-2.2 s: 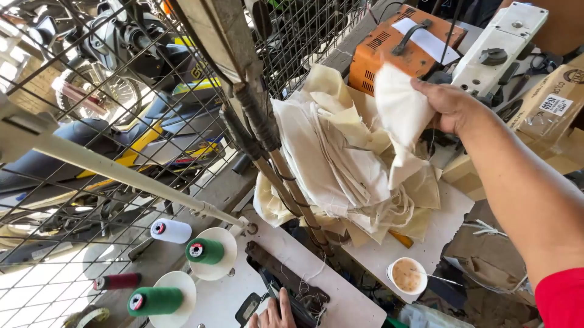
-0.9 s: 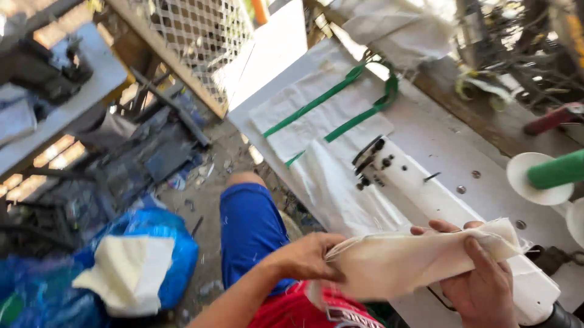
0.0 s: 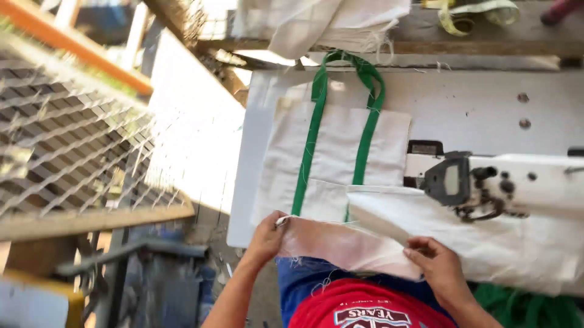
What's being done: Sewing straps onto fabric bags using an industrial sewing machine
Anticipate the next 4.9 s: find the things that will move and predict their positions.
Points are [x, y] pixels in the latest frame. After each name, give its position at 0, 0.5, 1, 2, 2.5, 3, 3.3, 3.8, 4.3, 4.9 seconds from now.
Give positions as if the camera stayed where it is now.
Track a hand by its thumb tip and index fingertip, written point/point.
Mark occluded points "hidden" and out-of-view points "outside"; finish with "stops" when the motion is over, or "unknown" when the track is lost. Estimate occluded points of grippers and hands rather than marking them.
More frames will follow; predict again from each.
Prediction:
white fabric strip: [347, 248] [310, 232] [324, 228] [322, 227] [322, 227] [323, 228] [323, 228] [313, 226] [301, 231] [304, 231]
stack of white fabric pieces: [465, 237] [465, 237] [465, 237] [465, 237] [465, 237] [465, 237] [456, 232] [452, 230] [445, 232] [448, 235]
left hand: [288, 219]/[288, 221] [268, 206]/[268, 209] [259, 219]/[249, 202] [263, 210]/[255, 200] [262, 207]/[254, 198] [258, 208]/[247, 193] [321, 220]/[315, 196] [327, 224]/[320, 197] [320, 228]/[313, 201] [319, 227]/[313, 201]
right hand: [408, 250]/[410, 238] [360, 260]/[357, 256] [382, 255]/[368, 247] [381, 259]/[374, 256] [379, 259]/[376, 255] [396, 268]/[397, 255] [424, 250]/[440, 215] [434, 248]/[456, 214] [437, 249]/[449, 222] [436, 247]/[450, 223]

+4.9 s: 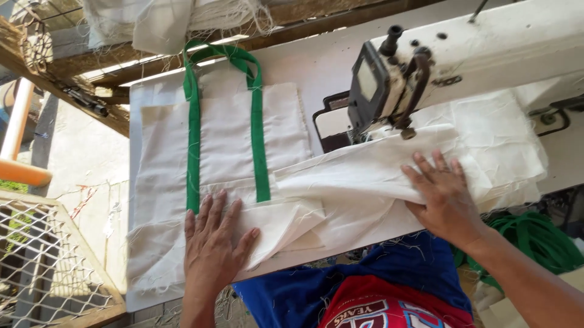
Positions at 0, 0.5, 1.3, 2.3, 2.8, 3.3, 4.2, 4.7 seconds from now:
stack of white fabric pieces: [406, 173] [409, 171] [456, 155] [439, 155] stops
left hand: [254, 229]/[237, 199] [253, 231]/[237, 201] [253, 233]/[236, 202] [271, 226]/[267, 212] [307, 247]/[295, 217] [309, 253]/[281, 198] [296, 212]/[293, 208] [296, 212]/[292, 209]
right hand: [404, 202]/[403, 164] [419, 206]/[406, 173] [509, 179]/[485, 142] unknown

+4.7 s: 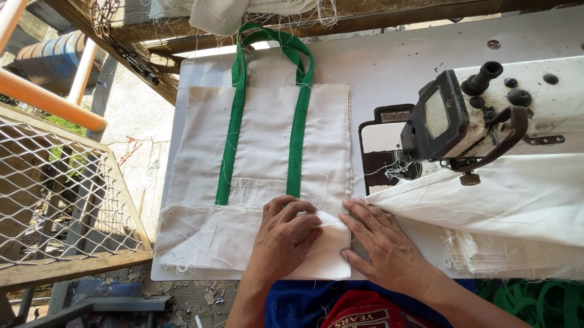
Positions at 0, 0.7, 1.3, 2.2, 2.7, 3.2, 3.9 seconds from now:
stack of white fabric pieces: [497, 202] [497, 202] [497, 202] [497, 202] [497, 202] [511, 195] [494, 214]
right hand: [344, 252]/[340, 215] [343, 252]/[339, 215] [344, 252]/[338, 217] [344, 250]/[341, 218] [567, 215]/outside [539, 198]/[554, 206] [532, 257]/[541, 249]

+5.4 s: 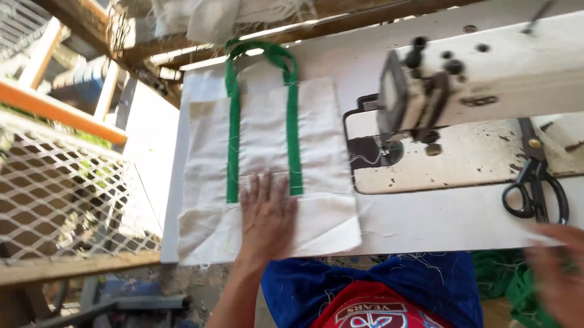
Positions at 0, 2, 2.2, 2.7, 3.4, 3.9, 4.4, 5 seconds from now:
white fabric strip: [269, 228] [232, 241] [232, 241] [281, 235] [280, 241] [279, 238] [277, 240] [301, 217]
left hand: [294, 200]/[285, 176] [350, 127]/[347, 105] [288, 97]/[286, 80] [259, 213]/[244, 183] [261, 215]/[248, 189] [260, 214]/[249, 190] [258, 221]/[253, 208] unknown

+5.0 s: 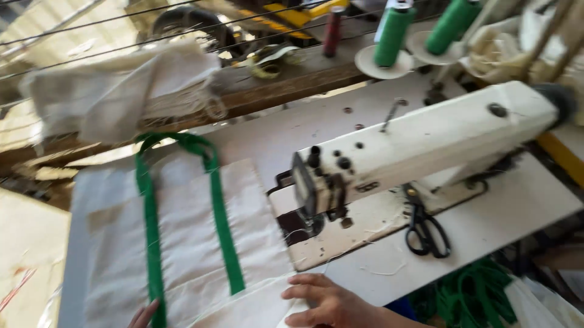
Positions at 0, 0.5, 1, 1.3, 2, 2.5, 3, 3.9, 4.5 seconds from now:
white fabric strip: [246, 312] [268, 286] [234, 326] outside stops
right hand: outside/[292, 323] [305, 317]/[285, 294] outside/[296, 314] outside/[292, 315] outside/[291, 321] outside/[289, 318] outside/[286, 315] outside/[289, 318] outside/[288, 318]

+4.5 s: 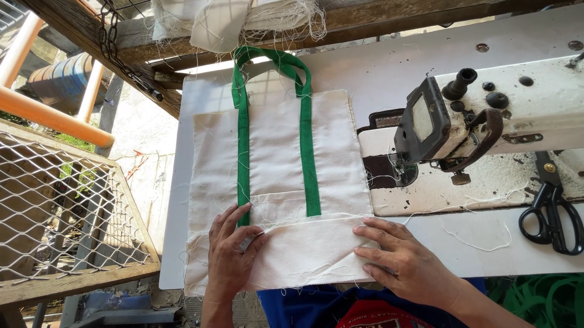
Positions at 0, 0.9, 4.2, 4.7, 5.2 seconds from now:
left hand: [266, 236]/[262, 234] [266, 236]/[262, 234] [513, 227]/[501, 205] unknown
right hand: [364, 267]/[355, 253] [364, 267]/[355, 253] outside outside unknown

